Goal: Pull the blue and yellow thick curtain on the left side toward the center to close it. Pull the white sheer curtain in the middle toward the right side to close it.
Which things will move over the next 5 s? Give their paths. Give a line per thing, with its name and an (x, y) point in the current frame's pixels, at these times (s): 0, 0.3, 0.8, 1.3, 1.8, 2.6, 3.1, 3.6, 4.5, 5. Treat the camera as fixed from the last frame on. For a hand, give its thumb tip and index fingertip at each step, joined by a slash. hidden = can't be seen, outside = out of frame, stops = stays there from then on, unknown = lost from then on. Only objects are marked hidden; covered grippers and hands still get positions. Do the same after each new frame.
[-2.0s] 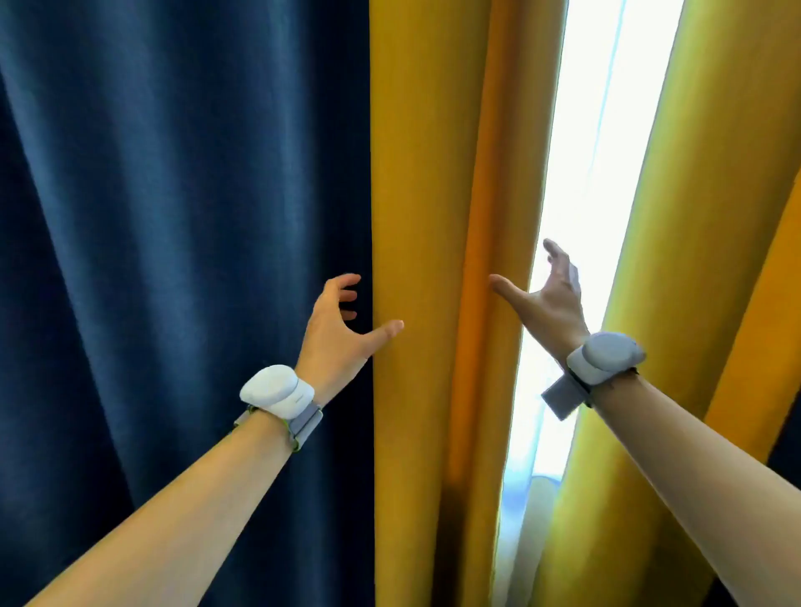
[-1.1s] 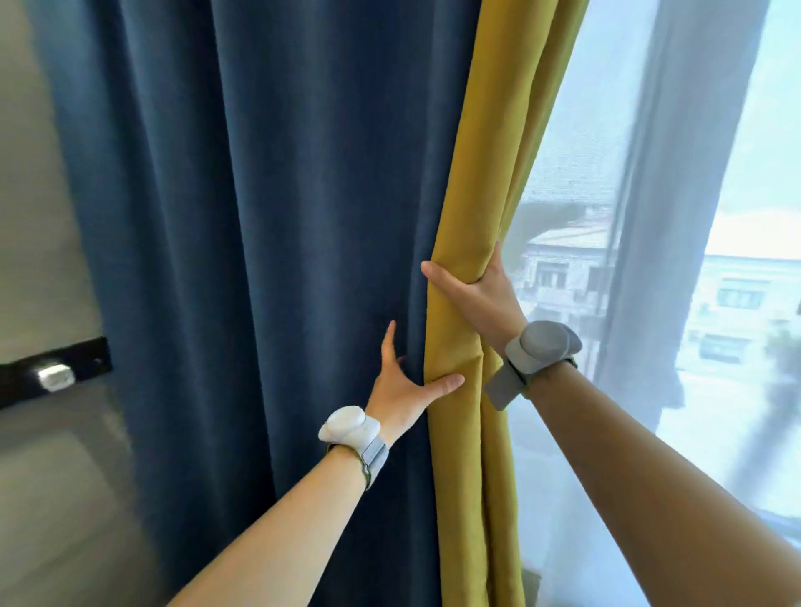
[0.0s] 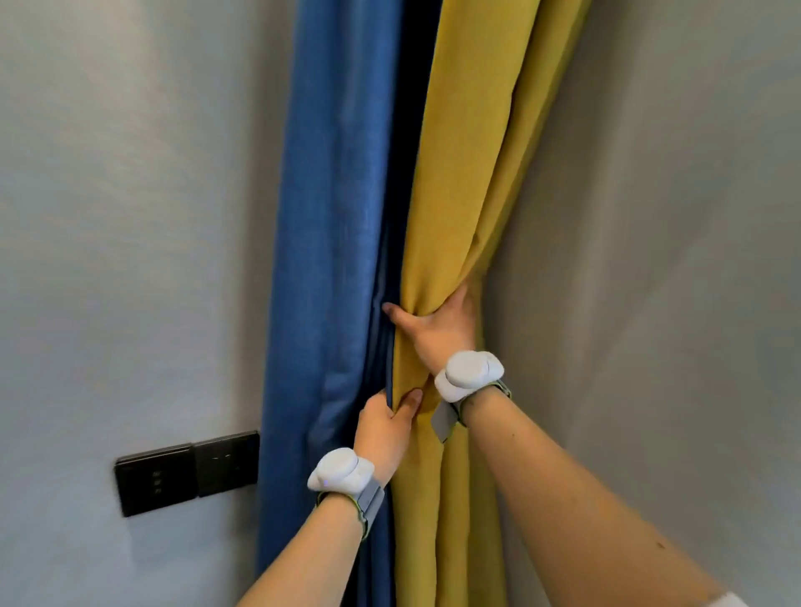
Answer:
blue and yellow thick curtain: (382, 300) (347, 288) (398, 283) (486, 437) stops
white sheer curtain: (663, 313) (663, 313) (663, 313) (663, 313) (663, 313) outside outside outside (510, 331) (486, 344)
left hand: (418, 387)/(418, 396) (382, 362)/(385, 368) (394, 441)/(364, 399) outside unknown
right hand: (381, 301)/(454, 272) (353, 292)/(417, 267) (388, 345)/(446, 315) outside unknown

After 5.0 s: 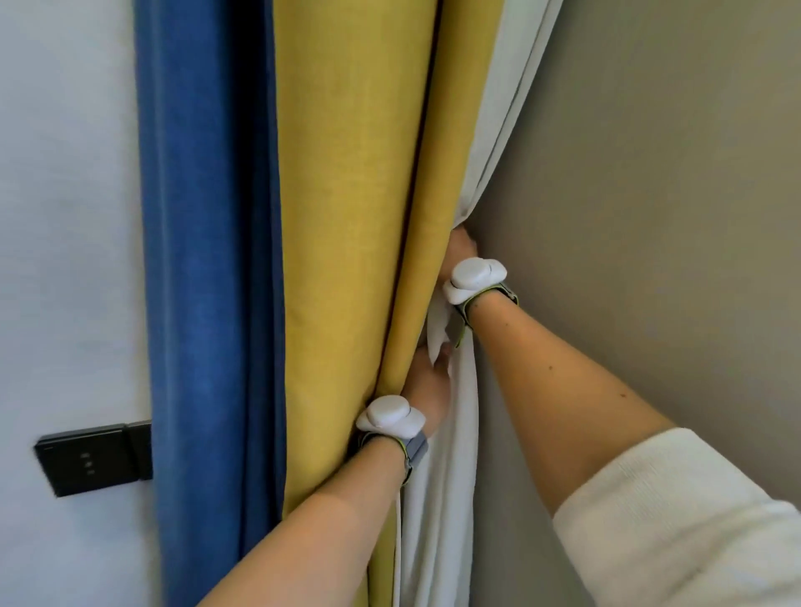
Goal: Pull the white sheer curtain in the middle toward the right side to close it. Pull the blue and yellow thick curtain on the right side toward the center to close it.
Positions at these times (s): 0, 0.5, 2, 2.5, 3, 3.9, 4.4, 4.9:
white sheer curtain: (502, 328) (471, 337) hidden hidden hidden hidden hidden hidden

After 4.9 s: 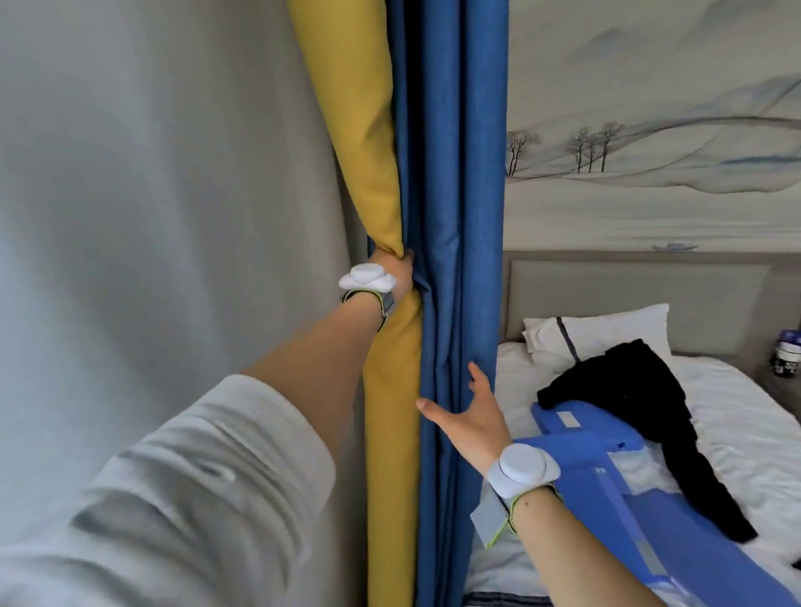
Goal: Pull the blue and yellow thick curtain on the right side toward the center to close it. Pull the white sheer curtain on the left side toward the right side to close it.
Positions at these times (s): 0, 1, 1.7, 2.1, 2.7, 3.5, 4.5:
white sheer curtain: (163, 250) (163, 250) (163, 250) hidden hidden (75, 439) (383, 307)

